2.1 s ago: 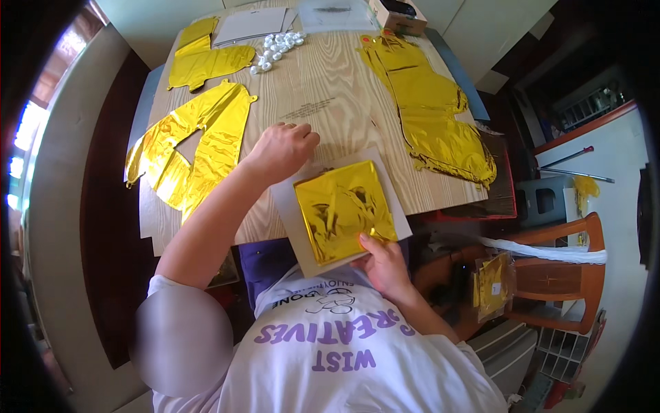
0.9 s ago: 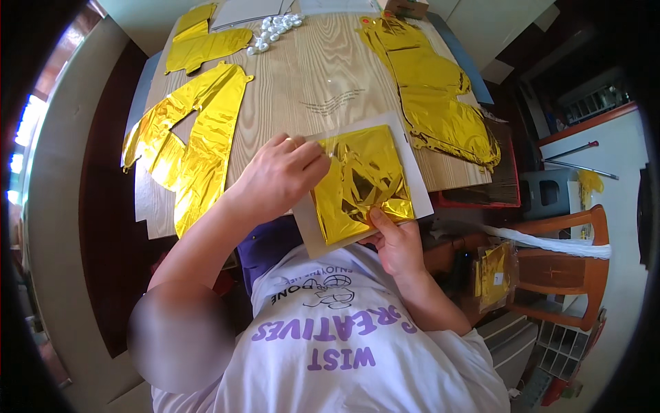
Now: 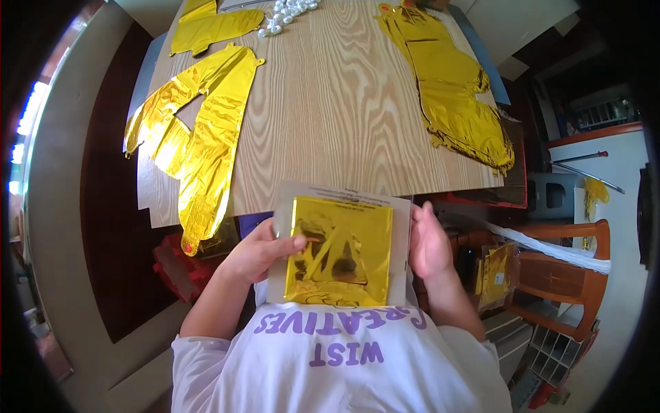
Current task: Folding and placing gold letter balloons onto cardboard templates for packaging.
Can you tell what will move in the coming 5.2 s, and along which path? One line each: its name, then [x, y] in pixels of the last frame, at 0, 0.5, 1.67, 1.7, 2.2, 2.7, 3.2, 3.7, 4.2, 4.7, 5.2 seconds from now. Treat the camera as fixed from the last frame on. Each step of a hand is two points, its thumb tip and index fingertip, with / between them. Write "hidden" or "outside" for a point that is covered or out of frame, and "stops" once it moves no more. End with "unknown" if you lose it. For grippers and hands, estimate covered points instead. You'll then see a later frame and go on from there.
folded gold balloons on cardboard backing: [340, 251] [341, 211] [338, 171] [339, 171] [334, 158] [333, 142] stops
clear plastic bag with printed warning: [342, 212] [341, 202] [338, 168] [339, 168] [334, 157] [333, 140] stops
white ribbon roll with straw: hidden hidden hidden hidden hidden hidden hidden hidden [294, 22] [367, 91] [381, 183]
left hand: [298, 243]/[311, 226] [291, 269]/[288, 223] [324, 231]/[306, 166] [328, 230]/[316, 168] [316, 221]/[338, 192] [346, 214]/[364, 173] [343, 202]/[354, 176] [345, 203]/[349, 177] [348, 207]/[349, 177] [339, 205]/[344, 187] [328, 188]/[331, 178]
right hand: [424, 213]/[396, 201] [402, 223]/[385, 219] [388, 209]/[391, 206] [389, 209]/[392, 206] [387, 202]/[391, 209] [404, 189]/[424, 196] [308, 22]/[306, 23] [300, 16]/[298, 18] [300, 25]/[302, 26] [365, 99]/[366, 89] [395, 207]/[394, 198]

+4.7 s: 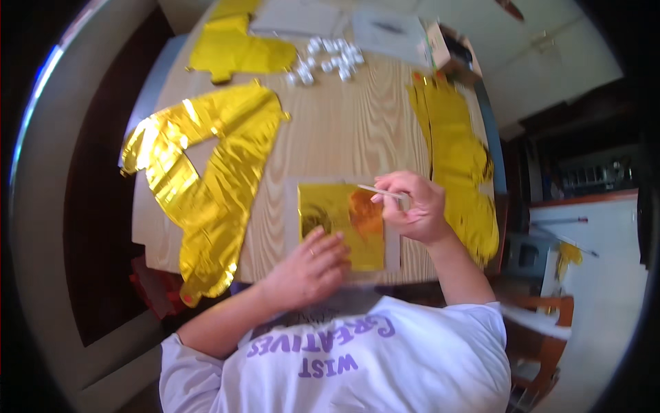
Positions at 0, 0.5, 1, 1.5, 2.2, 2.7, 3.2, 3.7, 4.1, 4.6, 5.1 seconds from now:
white ribbon roll with straw: [390, 195] [382, 277] [383, 267] [381, 251] [388, 243] [388, 243] [388, 243] [388, 243] hidden hidden hidden
thin adhesive backing strip: hidden hidden hidden hidden hidden hidden hidden [379, 290] [281, 294] hidden hidden
left hand: [338, 282]/[345, 268] [331, 268]/[337, 263] [332, 268]/[337, 262] [333, 270]/[338, 266] [338, 279]/[350, 271] [351, 286]/[375, 274] [348, 289]/[374, 272] [359, 300]/[372, 276] [264, 300]/[262, 292] [190, 254]/[185, 256] [207, 259]/[199, 250]
right hand: [384, 194]/[388, 189] [387, 291]/[390, 287] [386, 281]/[388, 278] [375, 273]/[376, 251] [386, 273]/[392, 261] [398, 282]/[404, 281] [403, 279]/[407, 278] [393, 301]/[400, 300] [388, 268]/[391, 265] [400, 270]/[405, 269] [400, 269]/[409, 270]

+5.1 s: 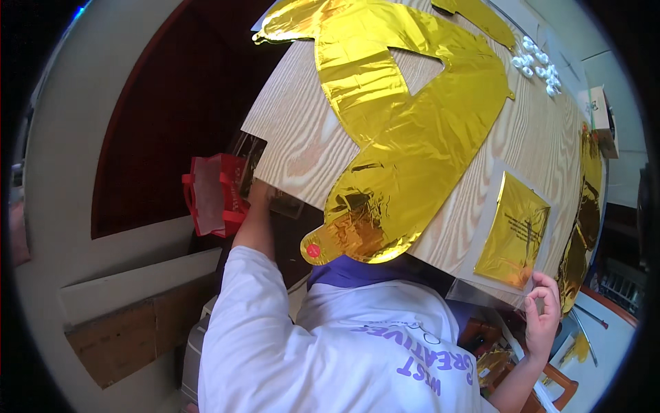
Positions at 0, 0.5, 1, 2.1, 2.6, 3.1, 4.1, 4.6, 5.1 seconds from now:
folded gold balloons on cardboard backing: [514, 230] [514, 230] [514, 230] [505, 237] [477, 261] [579, 294] [551, 283] hidden hidden
clear plastic bag with printed warning: [516, 230] [516, 230] [516, 230] [508, 236] [480, 260] [580, 295] [552, 283] hidden hidden
left hand: [281, 188]/[276, 175] [269, 172]/[261, 163] [327, 291]/[331, 265] [475, 299]/[521, 293] [445, 297]/[474, 286] [513, 305]/[579, 238] [478, 307]/[493, 310] [466, 302]/[483, 304] [461, 272]/[481, 264]
right hand: [528, 299]/[532, 302] [528, 297]/[532, 298] [512, 323]/[532, 297] [508, 290]/[526, 279] [528, 312]/[533, 302] [578, 346]/[581, 336] [565, 280]/[563, 278] [538, 295]/[538, 289] [537, 281]/[537, 278]

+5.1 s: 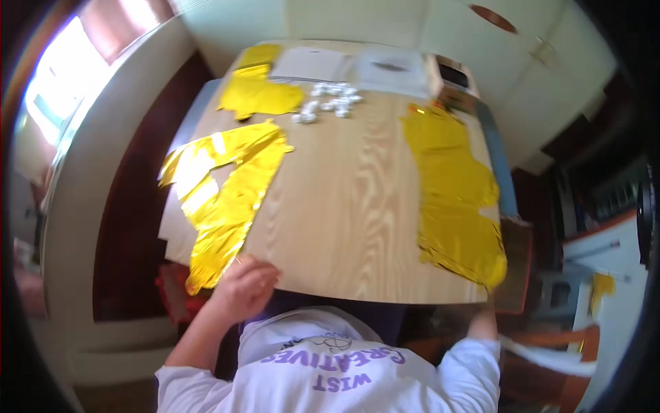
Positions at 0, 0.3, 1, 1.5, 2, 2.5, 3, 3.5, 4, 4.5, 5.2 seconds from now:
gold letter A foil balloon: [242, 183] [242, 183] [248, 178] [243, 176] [251, 173] [252, 173] [242, 151] [204, 135] [104, 156] [188, 236] [335, 215]
left hand: [271, 283]/[274, 273] [215, 287]/[215, 270] [216, 288]/[216, 277] [212, 260]/[206, 259] [220, 251]/[222, 236] [219, 194]/[201, 149] [209, 145]/[204, 150] [171, 138]/[170, 145] [68, 178]/[69, 186] [90, 200]/[102, 182] [269, 212]/[259, 194]
right hand: [490, 268]/[490, 265] [531, 291]/[533, 286] [249, 266]/[246, 257] [234, 271]/[233, 261] [244, 269]/[247, 243] [243, 253]/[257, 225] [260, 215]/[263, 194] [261, 175]/[264, 148] [260, 175]/[262, 148] [275, 183]/[271, 123] [384, 184]/[388, 180]

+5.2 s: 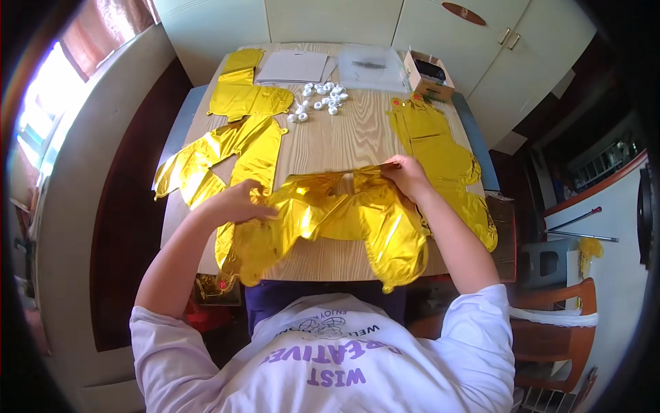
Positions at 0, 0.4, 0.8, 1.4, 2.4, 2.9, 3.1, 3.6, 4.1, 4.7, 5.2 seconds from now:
gold letter A foil balloon: [330, 206] [352, 187] [294, 189] stops
gold letter F foil balloon: [443, 160] [443, 160] [443, 169] [441, 170] [537, 282] [601, 256] [505, 165] [375, 195] [374, 207] [368, 205] [368, 201]
left hand: [275, 206]/[259, 192] [331, 188]/[339, 172] [342, 195]/[340, 163] [406, 138]/[407, 127] [416, 151]/[414, 121] [439, 203]/[441, 179] [410, 169]/[408, 151] [340, 239]/[348, 217] [320, 251]/[324, 223] [328, 257]/[335, 218] [326, 256]/[333, 216]
right hand: [377, 171]/[380, 168] [373, 177]/[387, 159] [420, 127]/[425, 131] [414, 126]/[419, 128] [585, 294]/[586, 283] [608, 188]/[606, 184] [462, 90]/[465, 95] [349, 134]/[356, 135] [363, 163]/[367, 143] [370, 175]/[368, 154] [415, 250]/[420, 241]

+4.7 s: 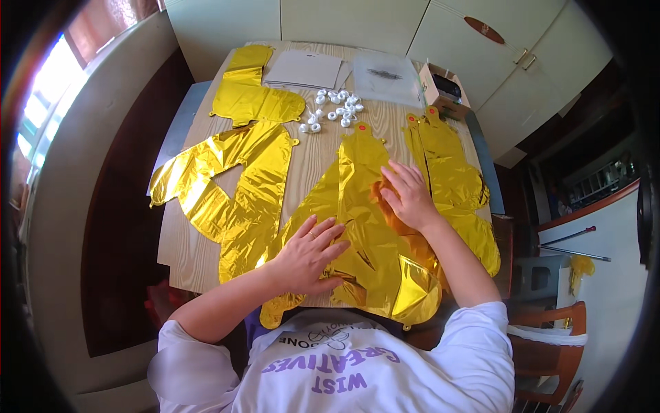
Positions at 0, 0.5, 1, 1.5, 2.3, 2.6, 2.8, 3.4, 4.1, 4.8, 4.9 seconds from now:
gold letter F foil balloon: [379, 227] [381, 226] [378, 179] stops
gold letter T foil balloon: [250, 97] [250, 97] [250, 97] [250, 97] [246, 96] [248, 95] [249, 94] [250, 94] [255, 91] [254, 85] [257, 83]
left hand: [338, 281]/[347, 242] [336, 280]/[345, 241] [268, 162]/[264, 148] [241, 132]/[245, 119] [241, 119]/[240, 119] [241, 111]/[243, 109] [236, 123]/[240, 122] [243, 121]/[237, 118] [247, 91]/[245, 88] [246, 87]/[243, 85] [244, 81]/[239, 79]
right hand: [384, 197]/[384, 175] [426, 278]/[431, 270] [392, 210]/[391, 188] [389, 208]/[388, 185] [267, 122]/[266, 121] [267, 123]/[267, 122] [266, 124]/[266, 123] [269, 124]/[262, 117] [256, 130]/[257, 127] [256, 118]/[264, 106] [254, 120]/[262, 106]

